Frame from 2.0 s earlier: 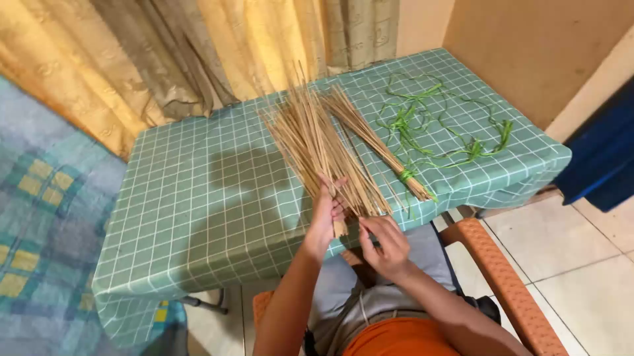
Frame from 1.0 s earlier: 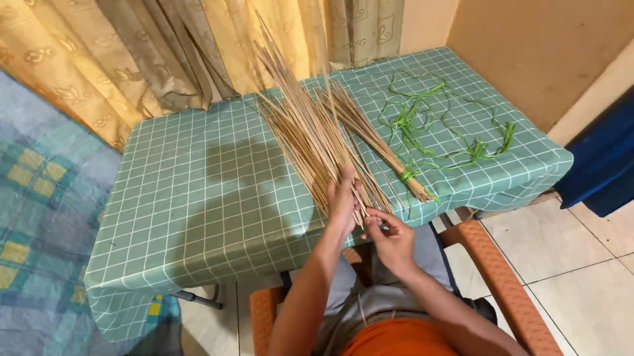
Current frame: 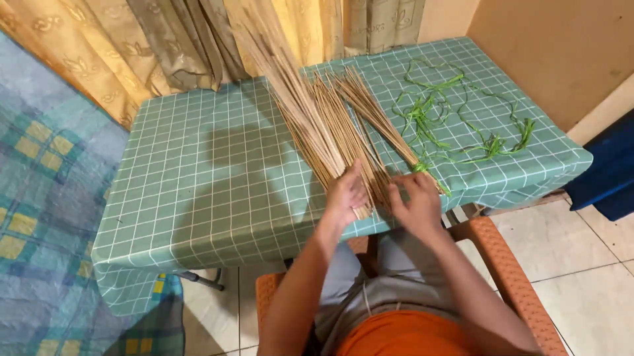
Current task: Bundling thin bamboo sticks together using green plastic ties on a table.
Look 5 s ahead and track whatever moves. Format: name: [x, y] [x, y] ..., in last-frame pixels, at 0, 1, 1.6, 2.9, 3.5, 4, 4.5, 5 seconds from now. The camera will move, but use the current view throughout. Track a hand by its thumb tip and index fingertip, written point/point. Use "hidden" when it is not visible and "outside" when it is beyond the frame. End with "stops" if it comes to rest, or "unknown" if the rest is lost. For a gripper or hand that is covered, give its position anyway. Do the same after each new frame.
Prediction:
untied bunch of thin bamboo sticks: [309, 124] [306, 114] [296, 110] [316, 120] [298, 128] [298, 125] [300, 126] [305, 129]
left hand: [358, 151]/[351, 183] [334, 154]/[348, 180] [359, 150]/[352, 164] [352, 154]/[360, 182] [296, 161]/[326, 183] [298, 160]/[329, 182] [343, 166]/[347, 182] [343, 169]/[343, 183]
right hand: [392, 186]/[394, 181] [414, 167]/[412, 164] [368, 193]/[365, 192] [383, 194]/[366, 185] [396, 186]/[396, 172] [402, 184]/[409, 163] [338, 205]/[342, 181] [334, 204]/[337, 191]

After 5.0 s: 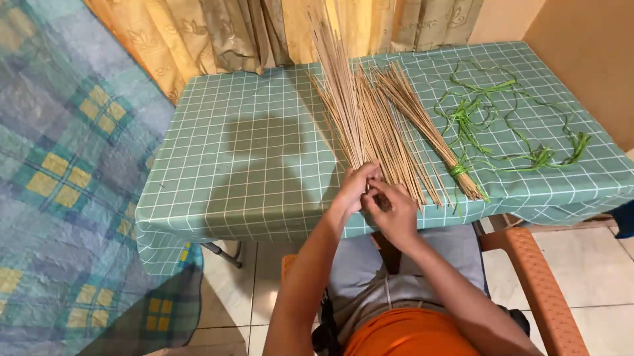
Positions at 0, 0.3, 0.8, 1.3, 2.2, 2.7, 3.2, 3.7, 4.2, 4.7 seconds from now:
untied bunch of thin bamboo sticks: [347, 119] [335, 111] [338, 111] [332, 111] [338, 115] [341, 113] [324, 118] [327, 115] [331, 114] [336, 121]
left hand: [380, 162]/[378, 177] [365, 145]/[370, 168] [363, 146]/[368, 172] [366, 149]/[365, 172] [368, 150]/[371, 169] [371, 152]/[379, 176] [382, 154]/[381, 179] [367, 148]/[361, 173] [369, 149]/[363, 179] [377, 154]/[374, 176]
right hand: [366, 195]/[371, 184] [371, 214]/[384, 204] [392, 191]/[401, 190] [435, 188]/[438, 195] [431, 172]/[428, 168] [381, 203]/[383, 199] [412, 207]/[395, 201] [416, 188]/[421, 175] [437, 187]/[436, 184] [383, 204]/[385, 202]

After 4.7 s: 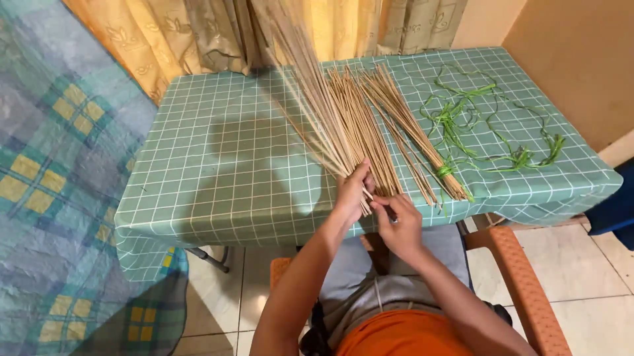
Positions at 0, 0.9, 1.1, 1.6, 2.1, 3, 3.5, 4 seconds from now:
untied bunch of thin bamboo sticks: [325, 121] [345, 132] [338, 125] [341, 117] [334, 116] [350, 113] [378, 118] [390, 113]
left hand: [366, 154]/[363, 176] [392, 168]/[386, 189] [359, 156]/[371, 185] [341, 155]/[366, 181] [337, 151]/[363, 176] [395, 146]/[393, 170] [404, 188]/[396, 196] [415, 198]/[409, 206]
right hand: [372, 204]/[374, 202] [397, 199]/[381, 192] [391, 182]/[389, 178] [435, 189]/[438, 190] [444, 190]/[438, 189] [432, 206]/[410, 199] [387, 154]/[413, 125] [375, 122]/[376, 131]

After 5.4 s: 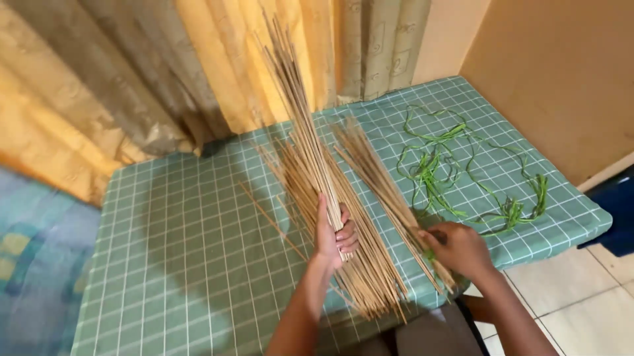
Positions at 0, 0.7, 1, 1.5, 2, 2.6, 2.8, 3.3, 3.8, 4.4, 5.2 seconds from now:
untied bunch of thin bamboo sticks: [315, 158] [309, 159] [295, 164] [272, 162] [291, 183] [318, 180] [318, 180] [288, 191] [299, 196] [292, 184] [290, 184]
left hand: [320, 192]/[344, 221] [345, 200]/[348, 222] [335, 201]/[332, 224] [321, 211]/[322, 230] [330, 221]/[331, 239] [355, 222]/[350, 240] [354, 216]/[357, 233] [336, 208]/[331, 234] [358, 229]/[353, 251] [295, 217]/[319, 242] [296, 215]/[319, 240]
right hand: [424, 240]/[429, 236] [406, 253]/[420, 248] [410, 238]/[414, 241] [397, 233]/[403, 232] [399, 227]/[403, 226] [359, 261]/[359, 260] [358, 259]/[361, 253] [404, 273]/[381, 261] [369, 251]/[354, 249] [364, 245]/[371, 242] [394, 224]/[395, 228]

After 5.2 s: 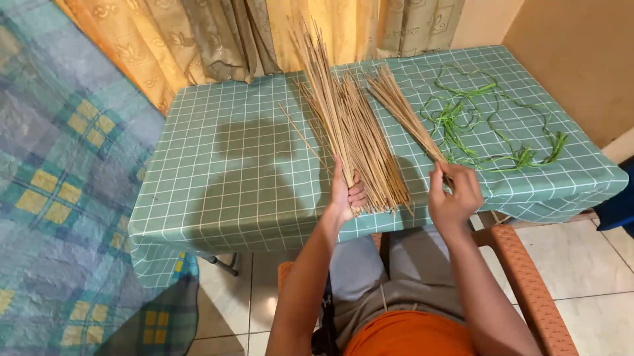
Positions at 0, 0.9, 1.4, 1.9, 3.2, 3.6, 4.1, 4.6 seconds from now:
untied bunch of thin bamboo sticks: [330, 124] [336, 120] [347, 120] [360, 126] [313, 125] [284, 144] [306, 163] [297, 159]
left hand: [333, 156]/[355, 182] [376, 144]/[383, 162] [411, 166]/[406, 188] [400, 193]/[389, 197] [344, 113]/[345, 143] [291, 123]/[296, 151] [408, 166]/[404, 164] [397, 165]/[395, 168]
right hand: [439, 163]/[440, 166] [392, 208]/[393, 215] [424, 184]/[410, 181] [382, 163]/[404, 139] [375, 178]/[374, 161] [398, 189]/[408, 180] [397, 179]/[406, 184] [403, 191]/[401, 169]

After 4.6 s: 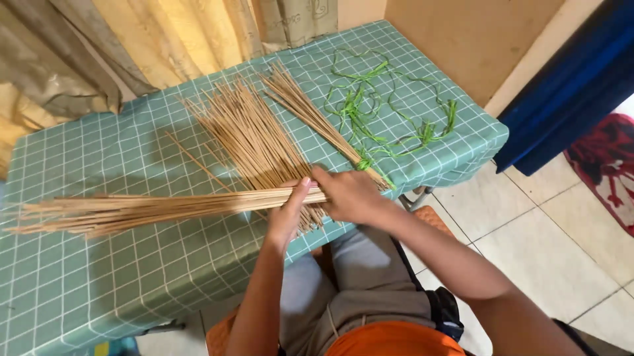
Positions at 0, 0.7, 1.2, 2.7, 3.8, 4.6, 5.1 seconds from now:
untied bunch of thin bamboo sticks: [193, 206] [195, 218] [211, 215] [175, 222] [188, 220] [220, 212] [200, 222]
green plastic tie: [353, 107] [364, 103] [351, 123] [294, 149] [287, 141] [325, 210] [295, 202]
left hand: [313, 179]/[312, 179] [273, 190]/[274, 193] [272, 191]/[279, 194] [220, 191]/[228, 193] [229, 190]/[231, 193] [268, 177]/[282, 182] [260, 173]/[275, 177]
right hand: [326, 206]/[317, 182] [365, 100]/[368, 102] [353, 83]/[347, 75] [449, 94]/[450, 108] [298, 148]/[300, 145] [323, 195]/[322, 208] [317, 220]/[308, 206]

